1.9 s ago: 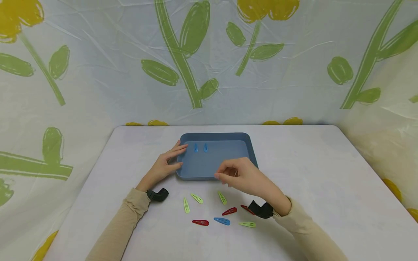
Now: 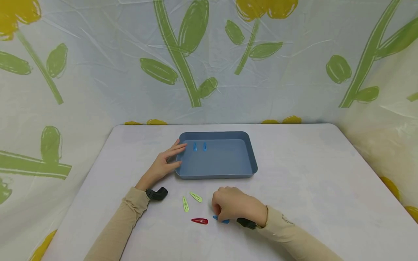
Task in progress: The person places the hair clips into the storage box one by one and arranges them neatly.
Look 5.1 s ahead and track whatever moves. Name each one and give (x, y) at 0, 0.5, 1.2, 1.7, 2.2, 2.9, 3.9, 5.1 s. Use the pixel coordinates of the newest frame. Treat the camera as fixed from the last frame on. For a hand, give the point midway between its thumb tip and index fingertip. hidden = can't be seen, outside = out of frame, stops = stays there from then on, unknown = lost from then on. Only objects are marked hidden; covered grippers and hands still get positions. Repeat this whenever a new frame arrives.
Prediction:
blue hair clip: (221, 220) (221, 219) (221, 220) (219, 220) (214, 214) (208, 203) (209, 182) (218, 149)
right hand: (221, 220) (221, 220) (221, 221) (219, 222) (214, 217) (209, 206) (209, 182) (220, 149)

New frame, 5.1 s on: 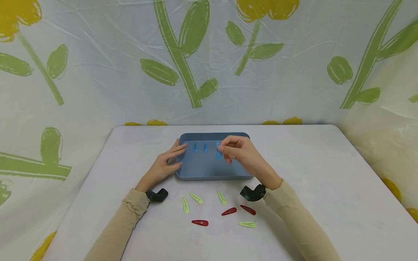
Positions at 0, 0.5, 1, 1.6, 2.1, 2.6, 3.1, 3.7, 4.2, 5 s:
blue hair clip: (219, 150) (221, 139) (220, 134) (220, 133) (219, 135) (216, 138) (214, 143) (214, 148) stops
right hand: (220, 151) (222, 140) (222, 134) (221, 133) (220, 135) (216, 138) (214, 142) (215, 146) stops

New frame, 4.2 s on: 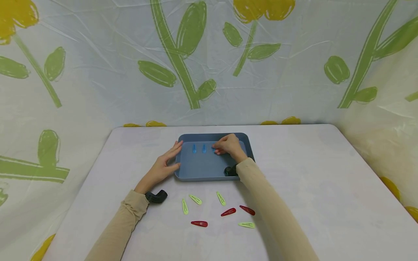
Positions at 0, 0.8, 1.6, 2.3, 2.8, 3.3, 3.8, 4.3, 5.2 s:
right hand: (214, 147) (215, 147) (215, 147) (215, 147) (214, 147) (214, 147) (214, 147) (217, 140) (224, 135)

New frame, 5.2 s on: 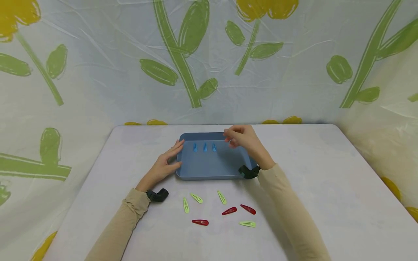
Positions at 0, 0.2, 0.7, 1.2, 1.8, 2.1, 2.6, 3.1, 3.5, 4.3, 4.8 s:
right hand: (225, 135) (227, 137) (233, 147) (236, 158) (235, 177) (235, 185) (230, 206) (231, 213) stops

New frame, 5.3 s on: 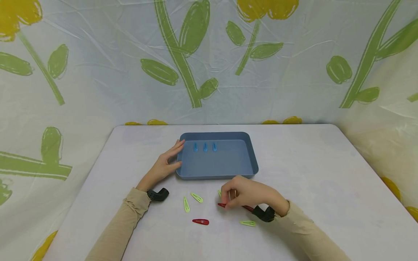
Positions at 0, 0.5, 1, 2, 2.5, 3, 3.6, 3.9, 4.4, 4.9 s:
red hair clip: (225, 206) (223, 197) (225, 181) (226, 147) (223, 132) (223, 129) (220, 137) (221, 139) (222, 143) (223, 145)
right hand: (227, 209) (225, 200) (228, 186) (227, 150) (224, 133) (223, 131) (221, 136) (221, 138) (223, 143) (224, 146)

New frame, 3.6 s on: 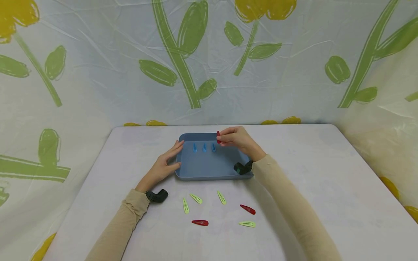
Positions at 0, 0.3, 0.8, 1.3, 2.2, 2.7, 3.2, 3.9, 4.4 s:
red hair clip: (219, 138) (220, 140) (221, 143) (222, 146) stops
right hand: (220, 137) (220, 139) (222, 143) (223, 146) (222, 147) (223, 147) (223, 147) (223, 146) (224, 144)

